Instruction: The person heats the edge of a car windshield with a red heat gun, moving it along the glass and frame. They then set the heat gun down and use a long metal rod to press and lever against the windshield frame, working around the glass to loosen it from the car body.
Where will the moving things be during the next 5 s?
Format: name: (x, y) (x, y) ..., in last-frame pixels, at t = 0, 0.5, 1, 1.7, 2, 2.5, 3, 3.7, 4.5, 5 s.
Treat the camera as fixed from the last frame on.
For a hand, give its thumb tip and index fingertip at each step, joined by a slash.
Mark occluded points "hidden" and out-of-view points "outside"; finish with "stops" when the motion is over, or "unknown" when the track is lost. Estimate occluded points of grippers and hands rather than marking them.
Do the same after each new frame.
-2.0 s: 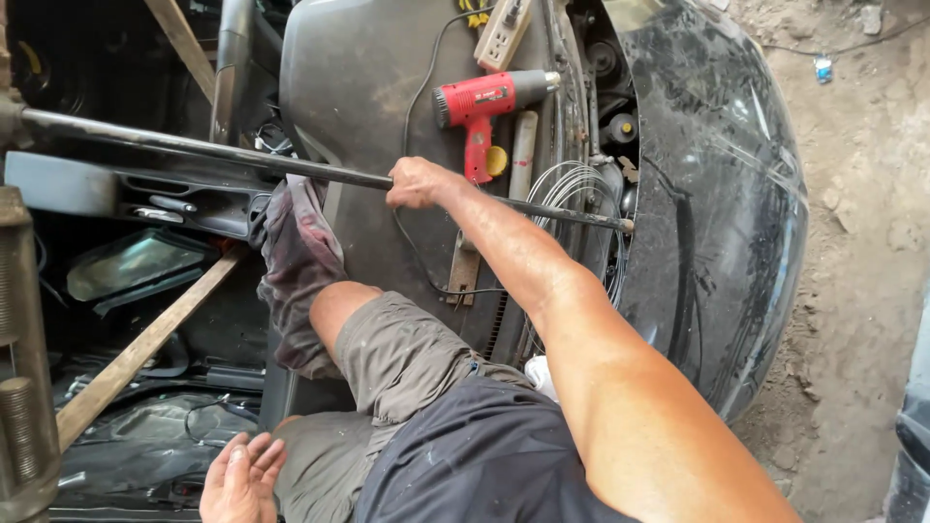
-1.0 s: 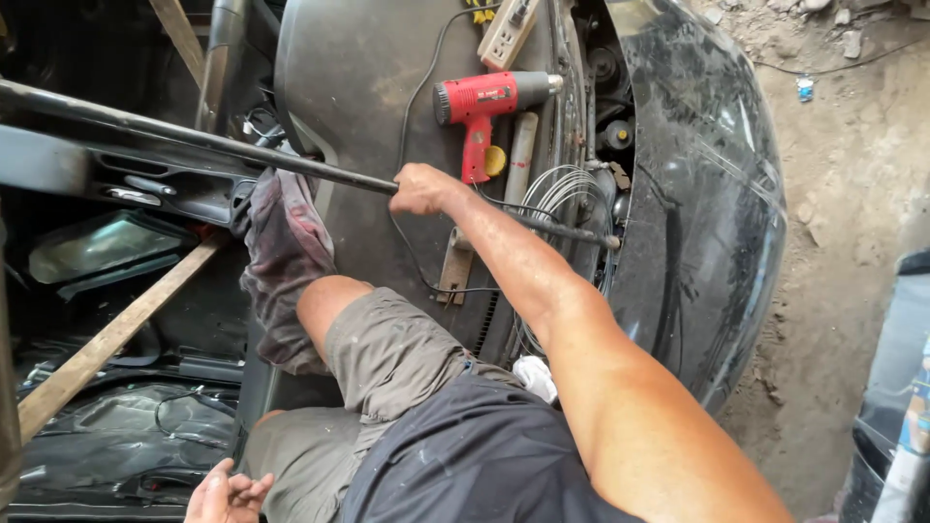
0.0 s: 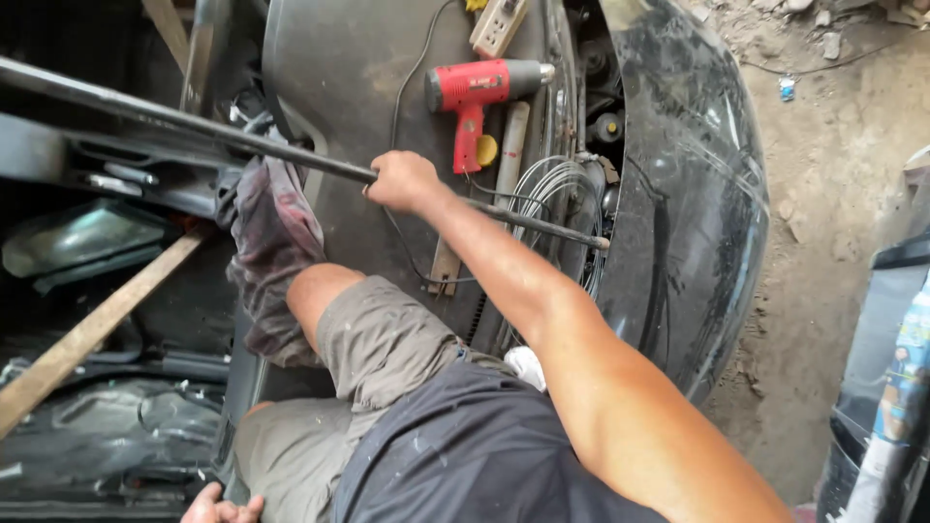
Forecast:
long black metal rod: (317, 161) (323, 170) (329, 169) (375, 176) (368, 179) (372, 174) (366, 174) (353, 166) (376, 160) (374, 148)
left hand: (215, 485)/(220, 478) (187, 462)/(197, 448) (214, 164)/(191, 113) (230, 161)/(210, 153) (245, 159)/(223, 140) (252, 148)/(230, 157) (242, 132)/(220, 144) (211, 132)/(181, 134) (248, 138)/(233, 130) (278, 110)/(256, 124)
right hand: (370, 200)/(385, 193) (372, 192)/(376, 187) (466, 206)/(471, 194) (453, 203)/(451, 198) (449, 219)/(455, 207) (455, 206)/(454, 202) (436, 201)/(446, 195) (414, 186)/(432, 184) (446, 183)/(444, 188) (431, 180)/(452, 155)

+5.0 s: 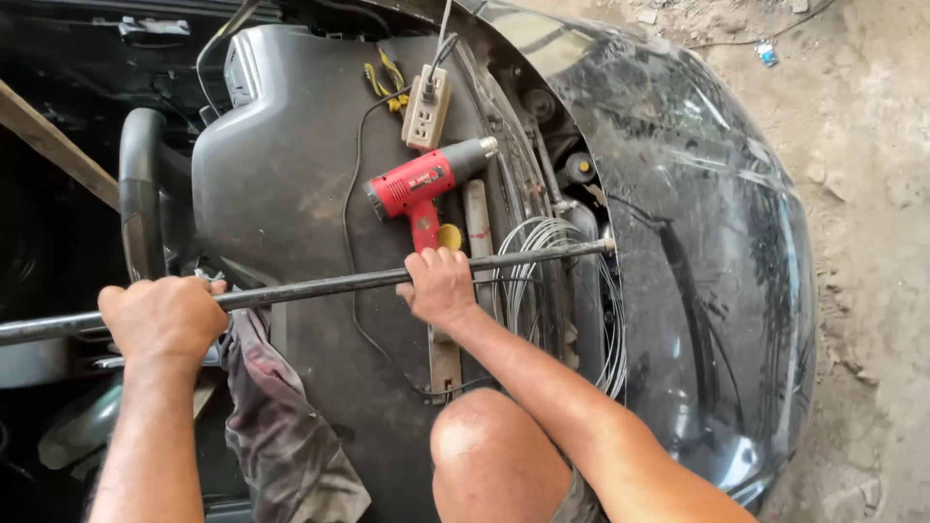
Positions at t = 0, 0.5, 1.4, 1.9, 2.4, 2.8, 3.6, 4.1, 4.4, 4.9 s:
long black metal rod: (327, 286) (322, 285) (295, 324) (335, 302) (351, 290) (337, 288) (334, 283) (323, 285) (318, 293) (264, 321)
left hand: (215, 288)/(200, 309) (230, 315)/(207, 309) (251, 345)/(241, 344) (312, 330)/(291, 311) (309, 302)/(308, 299) (290, 304)/(283, 303) (316, 305)/(286, 289) (290, 298)/(285, 296) (322, 308)/(298, 290) (287, 313)/(289, 316)
right hand: (396, 295)/(409, 263) (398, 284)/(392, 280) (395, 311)/(395, 310) (389, 297)/(417, 284) (407, 293)/(416, 273) (396, 283)/(397, 277) (376, 274)/(388, 267) (388, 295)/(382, 286) (367, 280)/(376, 274) (345, 320)/(366, 302)

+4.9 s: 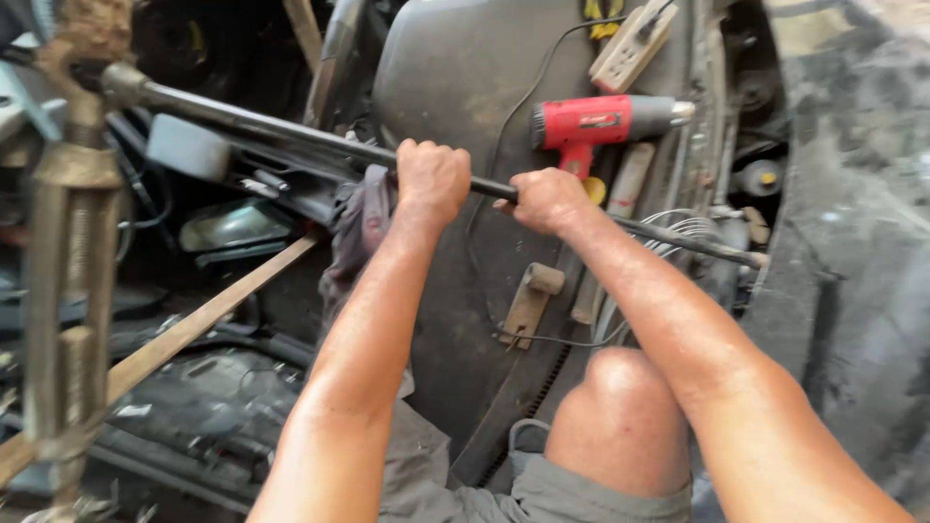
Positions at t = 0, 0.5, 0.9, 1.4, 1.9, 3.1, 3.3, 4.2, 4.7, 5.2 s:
long black metal rod: (433, 171) (450, 173) (475, 162) (506, 172) (475, 164) (450, 175) (453, 177) (458, 237) (477, 199) (464, 208)
coil of silver wire: (671, 259) (671, 259) (671, 259) (687, 305) (702, 269) (704, 249) (704, 246) (705, 264) stops
left hand: (454, 174)/(453, 179) (483, 178)/(479, 181) (482, 160)/(482, 166) (497, 163)/(479, 166) (485, 158)/(478, 164) (488, 174)/(477, 180) (489, 173)/(478, 179) (427, 225)/(427, 227) (446, 204)/(437, 196) (454, 211)/(448, 205)
right hand: (497, 207)/(520, 202) (543, 202)/(541, 199) (599, 211)/(610, 174) (612, 342)/(640, 331) (666, 279)/(664, 288) (655, 280)/(666, 282) (647, 285)/(659, 287) (477, 245)/(501, 242) (504, 218)/(516, 207) (502, 233)/(515, 224)

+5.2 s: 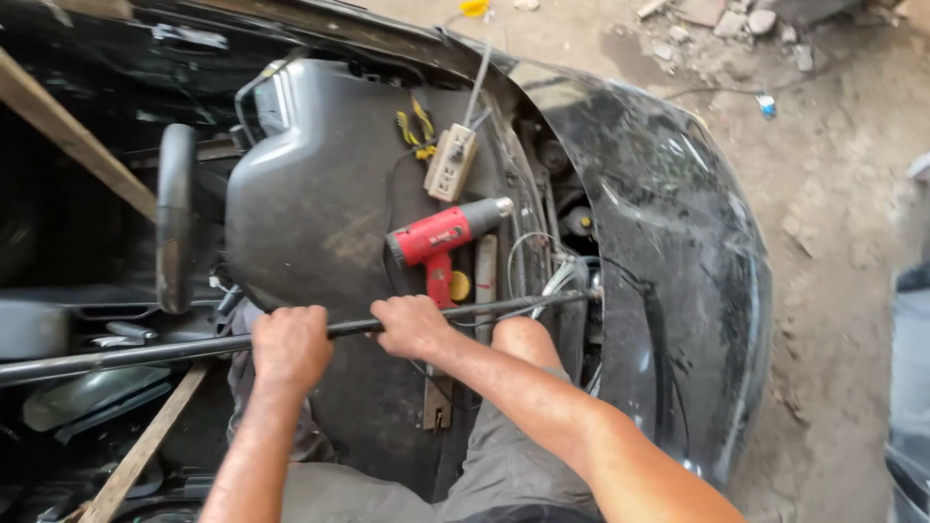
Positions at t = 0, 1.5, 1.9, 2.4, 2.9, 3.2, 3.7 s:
long black metal rod: (327, 331) (322, 326) (314, 303) (311, 277) (297, 273) (301, 250) (308, 240)
left hand: (317, 338)/(310, 334) (383, 342)/(381, 334) (385, 310)/(381, 304) (257, 478)/(252, 478) outside outside outside
right hand: (373, 341)/(383, 326) (399, 330)/(403, 315) (412, 306)/(421, 303) (395, 306)/(412, 296) (405, 303)/(413, 294) (390, 298)/(401, 289) (382, 281)/(413, 267)

